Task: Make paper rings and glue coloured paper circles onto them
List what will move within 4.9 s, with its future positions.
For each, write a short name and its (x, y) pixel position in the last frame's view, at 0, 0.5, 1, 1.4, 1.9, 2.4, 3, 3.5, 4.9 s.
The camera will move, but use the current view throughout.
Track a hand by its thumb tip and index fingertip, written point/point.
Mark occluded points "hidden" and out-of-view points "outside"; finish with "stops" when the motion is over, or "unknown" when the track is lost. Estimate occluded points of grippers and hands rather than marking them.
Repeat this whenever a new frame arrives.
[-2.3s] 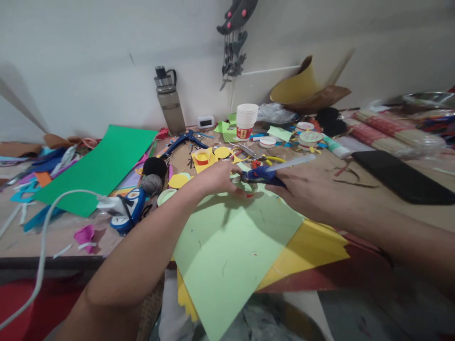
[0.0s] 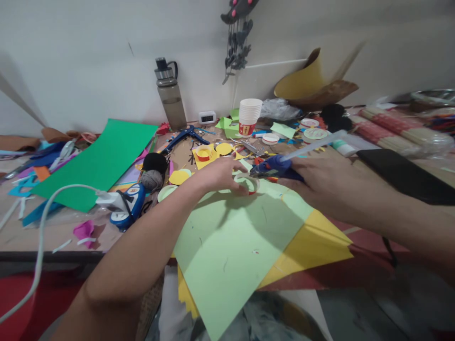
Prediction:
blue hot glue gun: (278, 167) (278, 170) (278, 174) (291, 168) (299, 160) (300, 158) (308, 156) (309, 151) (326, 150)
red and white paper ring: (245, 183) (244, 183) (244, 184) (245, 184) (245, 183) (246, 183) (244, 182) (230, 181) (244, 186)
left hand: (247, 193)/(247, 173) (248, 193)/(247, 172) (249, 194)/(247, 173) (248, 194)/(247, 173) (248, 195)/(246, 172) (250, 194)/(248, 171) (238, 200)/(246, 165) (240, 203)/(221, 166) (238, 166)/(239, 166)

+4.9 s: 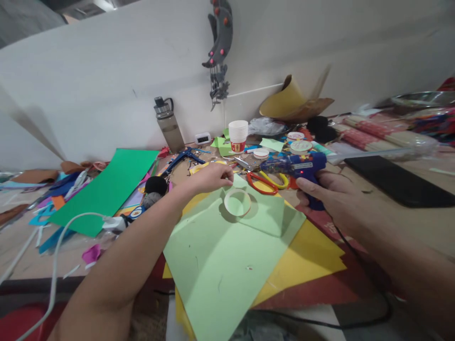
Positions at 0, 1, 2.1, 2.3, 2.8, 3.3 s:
blue hot glue gun: (302, 167) (264, 147) (248, 179) (245, 182) (240, 186) (245, 186)
red and white paper ring: (237, 203) (225, 198) stops
light green paper scrap: (238, 193) (227, 193) stops
left hand: (230, 184)/(231, 184) (224, 203)/(226, 183) (232, 212)/(232, 189) stops
right hand: (293, 178)/(301, 192) (256, 159)/(260, 164) (251, 186)/(258, 191) unknown

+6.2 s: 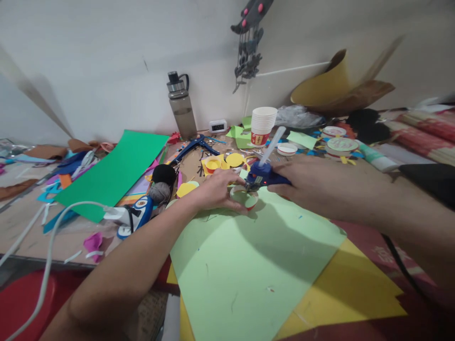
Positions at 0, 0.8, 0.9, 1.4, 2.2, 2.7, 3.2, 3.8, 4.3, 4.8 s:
blue hot glue gun: (262, 175) (264, 180) (259, 180) (257, 184) (261, 181) (266, 183) (261, 176) (290, 170) (305, 156) (309, 152)
right hand: (270, 181)/(271, 177) (270, 185)/(271, 188) (265, 187)/(266, 190) (261, 190)/(264, 192) (268, 188)/(268, 189) (275, 192)/(274, 191) (269, 182)/(273, 181) (290, 180)/(305, 185) (302, 167)/(311, 177) (303, 163)/(310, 174)

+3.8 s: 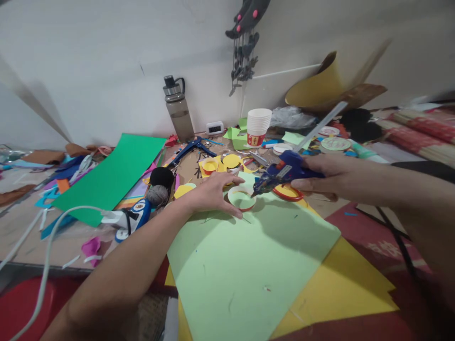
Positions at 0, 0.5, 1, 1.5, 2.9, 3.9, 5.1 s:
blue hot glue gun: (284, 170) (298, 156) (302, 153) (301, 152) (303, 147) (305, 144) (306, 142)
red and white paper ring: (242, 198) (244, 197) (244, 196) (244, 205) (244, 205) (244, 205) (263, 201)
light green paper scrap: (242, 192) (242, 192) (242, 192) (242, 192) (242, 192) (242, 192) (254, 195)
left hand: (242, 216)/(245, 185) (256, 209)/(249, 189) (254, 206)/(249, 189) (232, 220)/(241, 182) (232, 179)/(233, 180) (237, 183)/(239, 177) (241, 185)/(233, 179)
right hand: (283, 180)/(299, 185) (295, 167)/(305, 177) (296, 164)/(304, 175) (297, 162)/(304, 172) (299, 158)/(304, 169) (298, 156)/(307, 169) (301, 155)/(300, 167)

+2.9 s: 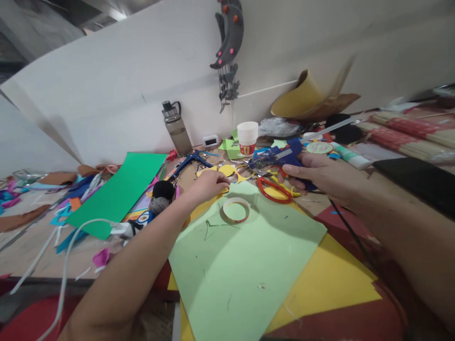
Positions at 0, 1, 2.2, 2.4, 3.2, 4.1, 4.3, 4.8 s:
blue hot glue gun: (283, 155) (284, 153) (285, 151) (286, 152) hidden (268, 183) (265, 184) (262, 186)
red and white paper ring: (235, 210) (235, 210) (252, 206) (246, 205) (246, 204) (243, 202) stops
light green paper scrap: (235, 203) (235, 203) (246, 201) (242, 202) (248, 208) stops
left hand: (228, 187)/(230, 189) (233, 191)/(235, 185) (235, 192)/(229, 187) (228, 191)/(219, 186) (250, 222)/(249, 196) (257, 217)/(245, 191) stops

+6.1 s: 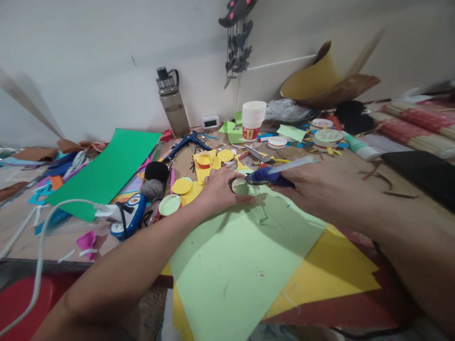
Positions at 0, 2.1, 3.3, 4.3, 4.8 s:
blue hot glue gun: (265, 175) (304, 150) (309, 146) (297, 155) (269, 172)
right hand: (275, 181)/(277, 180) (302, 163)/(318, 167) (304, 163)/(313, 164) (294, 168)/(302, 169) (274, 180)/(278, 182)

